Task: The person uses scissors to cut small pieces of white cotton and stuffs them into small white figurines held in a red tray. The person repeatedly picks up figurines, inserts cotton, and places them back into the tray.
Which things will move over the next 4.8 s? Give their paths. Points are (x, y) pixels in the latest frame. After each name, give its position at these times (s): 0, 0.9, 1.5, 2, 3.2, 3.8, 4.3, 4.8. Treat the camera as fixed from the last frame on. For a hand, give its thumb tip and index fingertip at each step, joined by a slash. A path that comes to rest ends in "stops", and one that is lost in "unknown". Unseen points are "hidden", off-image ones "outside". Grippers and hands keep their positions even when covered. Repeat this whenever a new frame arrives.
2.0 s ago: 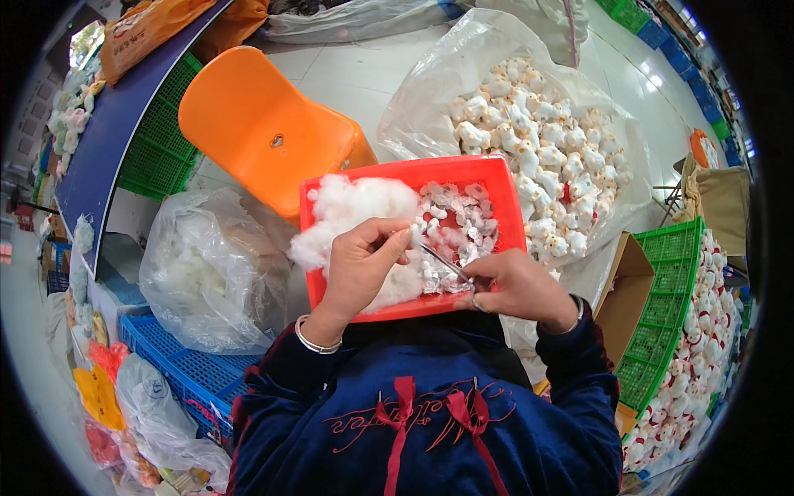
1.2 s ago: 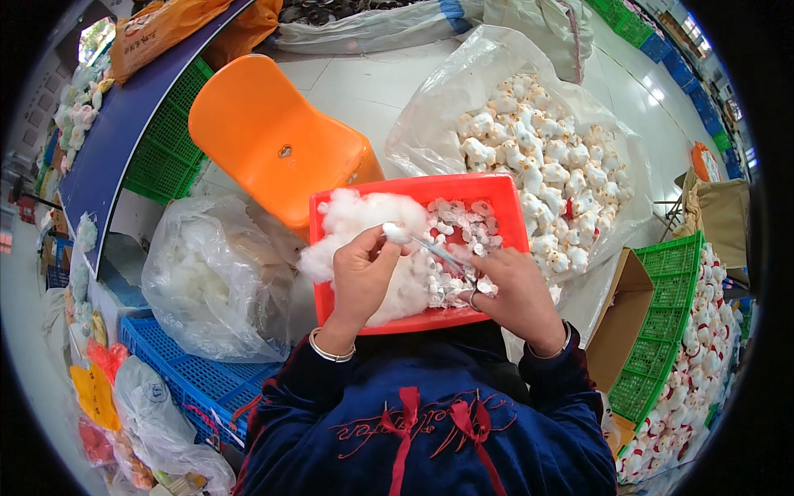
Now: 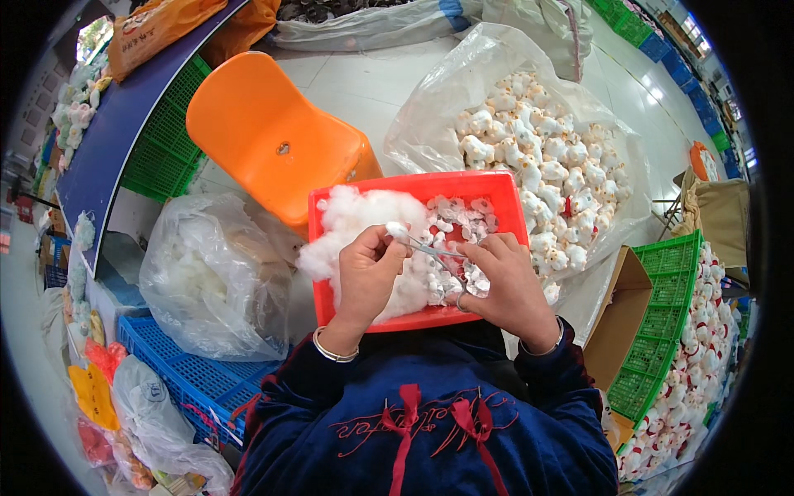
metal scissor-style forceps: (439, 255) (454, 262) (455, 260) (446, 262) (448, 266) (446, 262) (446, 266) (438, 270)
small white fabric figurine piece: (396, 231) (405, 251) (404, 248) (403, 254) (402, 250) stops
left hand: (399, 242)/(407, 229) (399, 251)/(407, 244) (397, 252)/(405, 243) (391, 248)/(400, 244) (407, 259)/(417, 239) (397, 251)/(405, 229) stops
right hand: (458, 296)/(461, 252) (486, 294)/(482, 259) (481, 290)/(477, 265) (481, 296)/(472, 251) (472, 298)/(471, 271) (470, 298)/(469, 263) (470, 302)/(475, 279) (457, 302)/(462, 282)

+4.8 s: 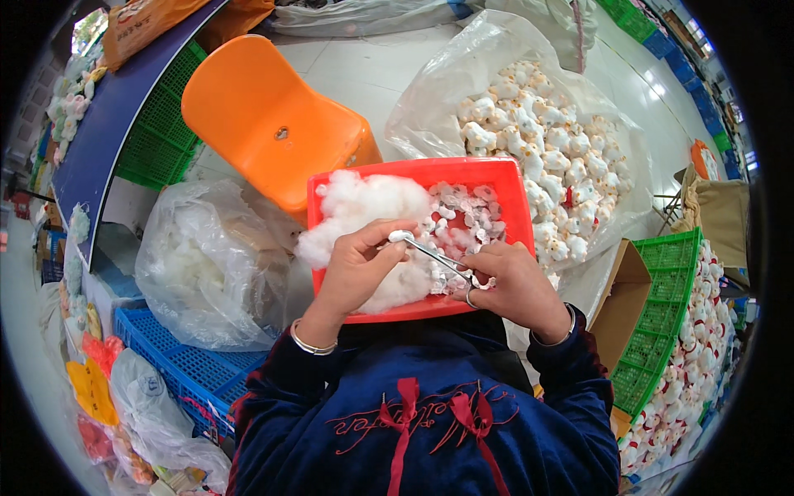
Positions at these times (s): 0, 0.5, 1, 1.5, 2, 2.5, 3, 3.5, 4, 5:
metal scissor-style forceps: (442, 259) (450, 257) (462, 223) (488, 236) (508, 255) (474, 252) (440, 284) (437, 279) (451, 280) (453, 281)
small white fabric figurine piece: (399, 237) (406, 242) (432, 248) (454, 267) (422, 259) (409, 251) (407, 247) (410, 245) (411, 270) (417, 270)
left hand: (399, 242)/(412, 221) (400, 238)/(406, 235) (428, 252)/(435, 244) (450, 273)/(455, 268) (416, 266)/(424, 255) (403, 257)/(411, 247) (404, 254)/(408, 238) (404, 254)/(409, 243) (409, 264)/(412, 263) (409, 264)/(414, 263)
right hand: (461, 292)/(465, 272) (478, 288)/(476, 266) (437, 256)/(442, 247) (460, 273)/(464, 261) (530, 283)/(531, 260) (505, 283)/(503, 267) (447, 326)/(463, 313) (438, 319)/(449, 303) (482, 308)/(478, 280) (485, 309)/(478, 278)

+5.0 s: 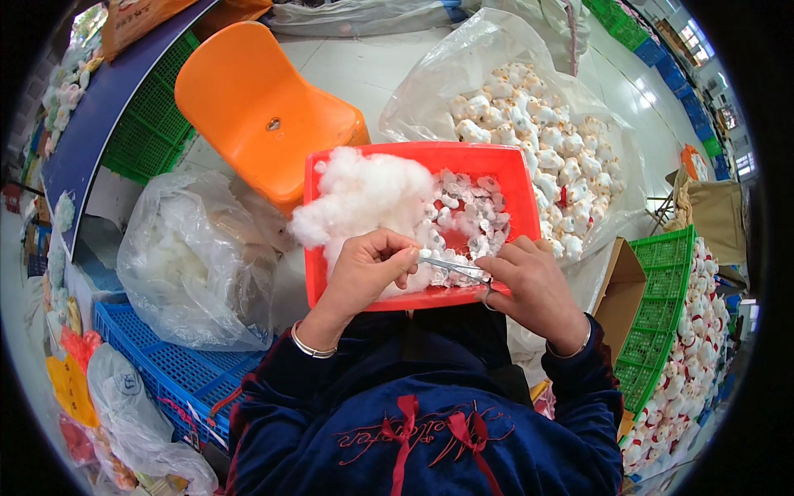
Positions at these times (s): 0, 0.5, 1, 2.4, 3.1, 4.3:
metal scissor-style forceps: (457, 268) (453, 260) (463, 251) (507, 209) (509, 225) (430, 273)
left hand: (410, 249)/(415, 249) (403, 244)/(410, 243) (406, 243)/(412, 243) (423, 270)/(428, 260) (413, 265)/(421, 257) (388, 258)/(392, 251)
right hand: (491, 298)/(483, 264) (492, 292)/(485, 257) (500, 290)/(493, 251) (534, 231)/(535, 215) (524, 241)/(525, 221) (478, 287)/(472, 263)

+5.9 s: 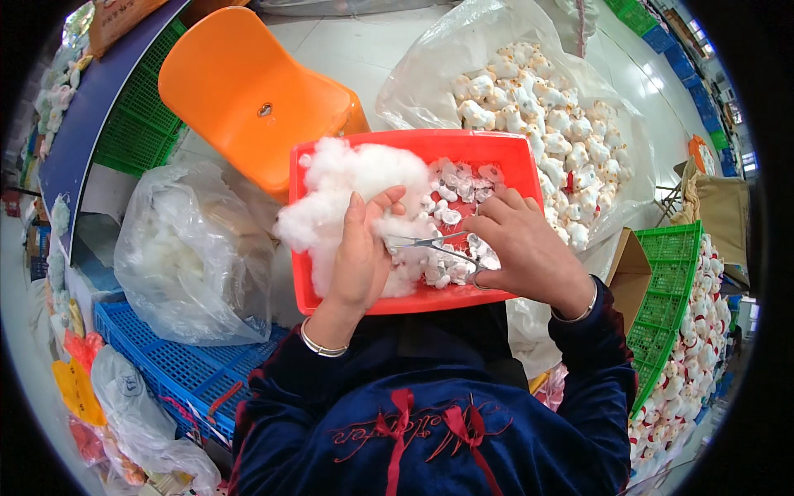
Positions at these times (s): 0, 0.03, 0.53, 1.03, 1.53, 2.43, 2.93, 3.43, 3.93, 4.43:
metal scissor-style forceps: (437, 244) (436, 242) (449, 252) (510, 243) (481, 222) (473, 251) (469, 249) (467, 255) (466, 261) (456, 262)
small wad of white cotton: hidden hidden hidden (368, 251) (375, 256) (391, 254) (378, 249) (377, 250) (386, 253) (373, 246)
left hand: (350, 193)/(404, 190) (350, 193)/(402, 189) (367, 194)/(398, 184) (363, 204)/(372, 189) (380, 220)/(389, 210) (428, 242)/(428, 224) (411, 226)/(421, 215) (405, 224)/(421, 217) (419, 236)/(432, 232) (411, 231)/(411, 231)
right hand: (481, 269)/(473, 232) (483, 268)/(474, 233) (493, 281)/(487, 244) (528, 274)/(528, 236) (520, 237)/(517, 222) (518, 283)/(514, 260) (511, 288)/(508, 260) (505, 291)/(501, 266) (486, 305)/(496, 276) (473, 323)/(485, 279)

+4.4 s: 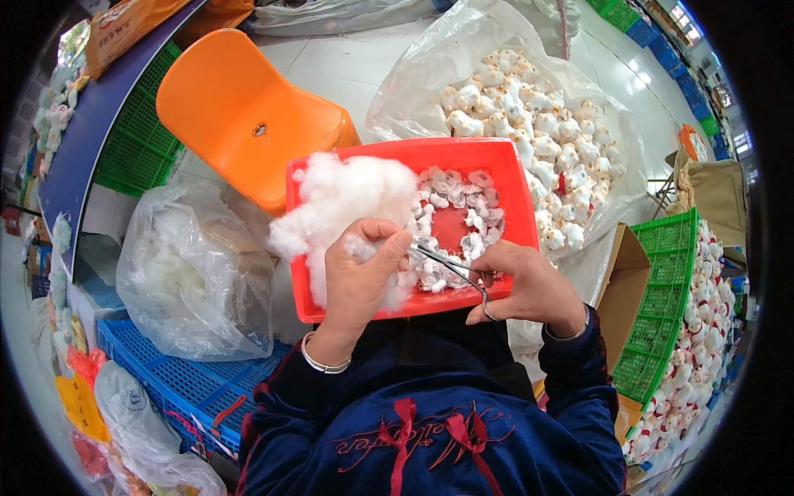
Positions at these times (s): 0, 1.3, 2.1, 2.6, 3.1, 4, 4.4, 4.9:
metal scissor-style forceps: (449, 265) (476, 271) (481, 260) (471, 263) (464, 256) (446, 271) (460, 261) (454, 262)
small white fabric figurine shell: (411, 246) (431, 251) (427, 243) (413, 226) (409, 217) (408, 217) (417, 223) (410, 221)
small wad of white cotton: (367, 253) (403, 246) (388, 236) (380, 227) (368, 221) (365, 220) (372, 222) (375, 227)
left hand: (403, 237)/(403, 237) (429, 260)/(434, 244) (418, 233)/(407, 257) (409, 225)/(413, 225) (394, 213)/(402, 214) (393, 209)/(397, 214) (404, 216)/(407, 221) (403, 221)/(406, 225)
right hand: (469, 324)/(478, 281) (503, 320)/(505, 290) (525, 291)/(520, 260) (513, 294)/(509, 263) (501, 295)/(503, 272) (479, 308)/(483, 285) (484, 295)/(489, 275) (479, 301)/(487, 283)

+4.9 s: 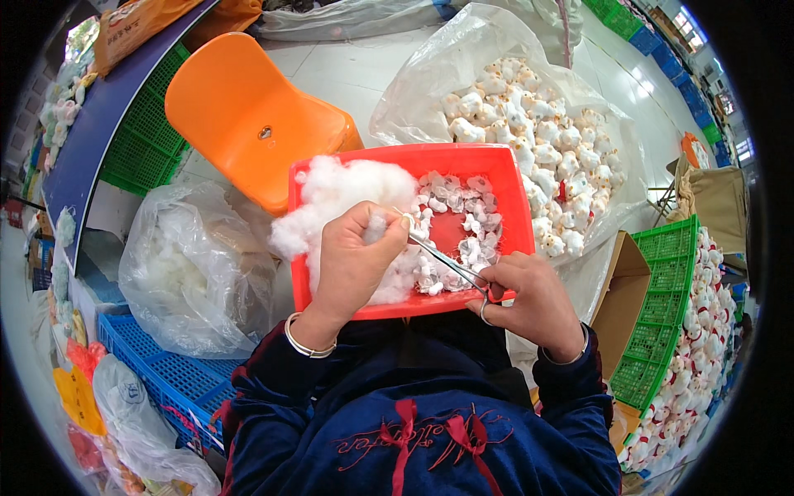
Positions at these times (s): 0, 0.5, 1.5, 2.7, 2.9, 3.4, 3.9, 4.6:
metal scissor-style forceps: (452, 264) (454, 262) (456, 256) (462, 278) (462, 280) (461, 283) (482, 300) (509, 307)
small white fabric figurine shell: (408, 223) (412, 227) (427, 236) (429, 248) (423, 250) (425, 248) hidden hidden
small wad of white cotton: (375, 228) (373, 229) (403, 250) (386, 241) (382, 244) (389, 260) (413, 256) (403, 252)
left hand: (402, 222)/(404, 227) (405, 221)/(406, 227) (421, 236)/(426, 241) (419, 242)/(421, 253) (415, 239)/(417, 252) (418, 249)/(414, 244) (438, 262)/(450, 242) (418, 269)/(434, 242)
right hand: (475, 302)/(483, 285) (474, 306)/(485, 291) (458, 313)/(466, 290) (470, 329)/(480, 305) (469, 331)/(479, 306) (461, 341)/(468, 300) (487, 341)/(485, 316) (513, 339)/(515, 323)

